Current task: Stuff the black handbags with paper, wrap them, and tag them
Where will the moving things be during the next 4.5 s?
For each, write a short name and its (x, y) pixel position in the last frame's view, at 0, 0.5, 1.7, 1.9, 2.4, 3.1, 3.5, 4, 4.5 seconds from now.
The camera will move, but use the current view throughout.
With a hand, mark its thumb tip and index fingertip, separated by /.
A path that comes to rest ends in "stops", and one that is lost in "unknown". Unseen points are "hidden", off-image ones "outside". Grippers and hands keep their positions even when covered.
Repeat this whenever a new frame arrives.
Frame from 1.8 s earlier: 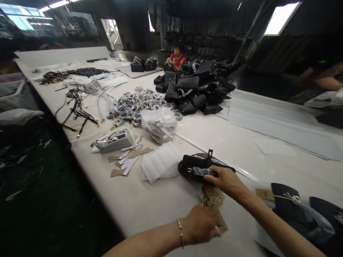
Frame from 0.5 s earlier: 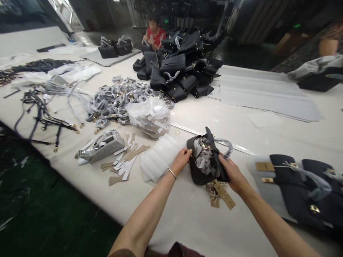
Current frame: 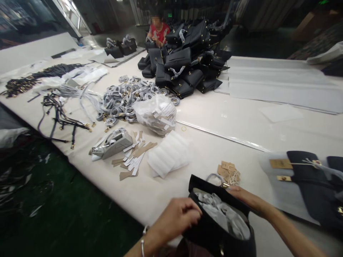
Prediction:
black handbag with gold clasp: (221, 219) (216, 217) (211, 208) stops
white foam sheet: (173, 151) (174, 160) (210, 232) (219, 232) (217, 228) (216, 225) (218, 222) stops
left hand: (197, 212)/(199, 210) (166, 158)/(162, 150) (221, 226)/(219, 206) (220, 224)/(217, 204) (214, 213)/(216, 196) (213, 222)/(214, 217) (214, 217)/(215, 211) (215, 217)/(213, 214) (214, 214)/(213, 212)
right hand: (227, 189)/(224, 195) (242, 181)/(241, 176) (228, 214)/(224, 212) (230, 213)/(224, 206) (219, 221)/(217, 220) (219, 223)/(218, 220) (222, 222)/(222, 223) (224, 220)/(223, 222) (223, 217)/(222, 218)

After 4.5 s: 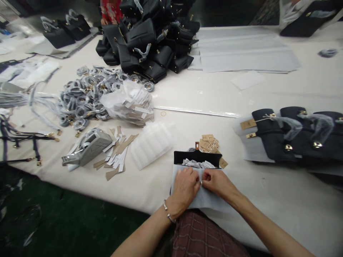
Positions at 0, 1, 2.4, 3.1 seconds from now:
black handbag with gold clasp: (197, 177) (198, 177) (199, 185) (203, 181)
left hand: (198, 182)/(197, 181) (203, 188)/(201, 184) (207, 209)/(205, 189) (207, 199)/(199, 176)
right hand: (206, 182)/(205, 183) (198, 147)/(195, 138) (206, 183)/(203, 181) (207, 183)/(204, 179)

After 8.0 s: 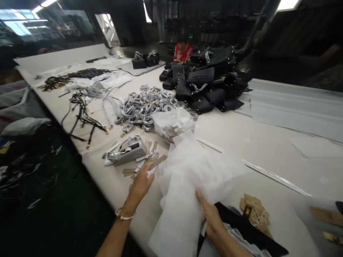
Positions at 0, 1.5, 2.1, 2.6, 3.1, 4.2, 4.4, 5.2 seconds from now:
black handbag with gold clasp: (238, 236) (238, 236) (238, 236) outside outside outside outside outside
white foam sheet: (230, 247) (230, 247) (230, 247) outside outside outside outside outside
bunch of white foam sheets: (190, 189) (181, 183) (189, 187) (186, 183) stops
left hand: (157, 172)/(158, 163) (191, 203)/(193, 188) (196, 205)/(202, 198) outside outside outside outside outside
right hand: (198, 190)/(197, 191) outside outside outside (258, 214)/(255, 204) outside outside outside

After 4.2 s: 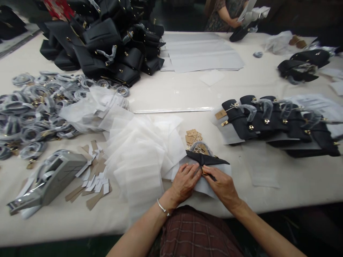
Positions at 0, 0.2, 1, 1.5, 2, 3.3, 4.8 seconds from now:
left hand: (196, 180)/(202, 170) (195, 179)/(200, 169) (198, 179)/(202, 175) (199, 180)/(204, 173) (197, 180)/(203, 174) (200, 182)/(202, 177) (215, 202)/(215, 178)
right hand: (206, 173)/(201, 170) (206, 173)/(200, 169) (204, 171)/(201, 169) (208, 165)/(203, 161) (207, 174)/(204, 171) (202, 171)/(202, 173) (273, 166)/(271, 161)

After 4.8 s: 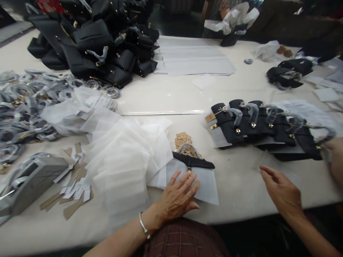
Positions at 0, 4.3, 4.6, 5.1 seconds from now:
black handbag with gold clasp: (192, 173) (215, 126) stops
white foam sheet: (190, 183) (204, 133) stops
white foam sheet: (281, 175) hidden (183, 204) (179, 186)
left hand: (200, 209)/(200, 183) (187, 149)/(187, 146) (182, 148)/(185, 148) (184, 144)/(182, 146)

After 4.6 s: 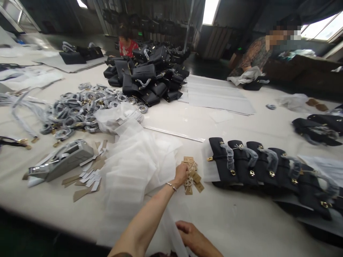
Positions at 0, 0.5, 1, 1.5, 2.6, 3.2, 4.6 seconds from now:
white foam sheet: (173, 232) (173, 211) (173, 211) (173, 211) hidden hidden hidden
brown hang tag with string: (188, 167) (184, 168) (184, 159) (185, 160) (209, 149) (218, 150) (211, 144)
left hand: (186, 172)/(188, 173) (188, 168)/(186, 169) (184, 154)/(185, 154) (189, 149)/(189, 150) (214, 150)/(213, 154) (221, 149)/(221, 153) (212, 147)/(210, 146)
right hand: (174, 234)/(169, 232) (188, 173)/(188, 168) (202, 160)/(202, 164) (193, 171)/(193, 171) (234, 151)/(234, 151) (225, 151)/(227, 154) (240, 146)/(241, 151)

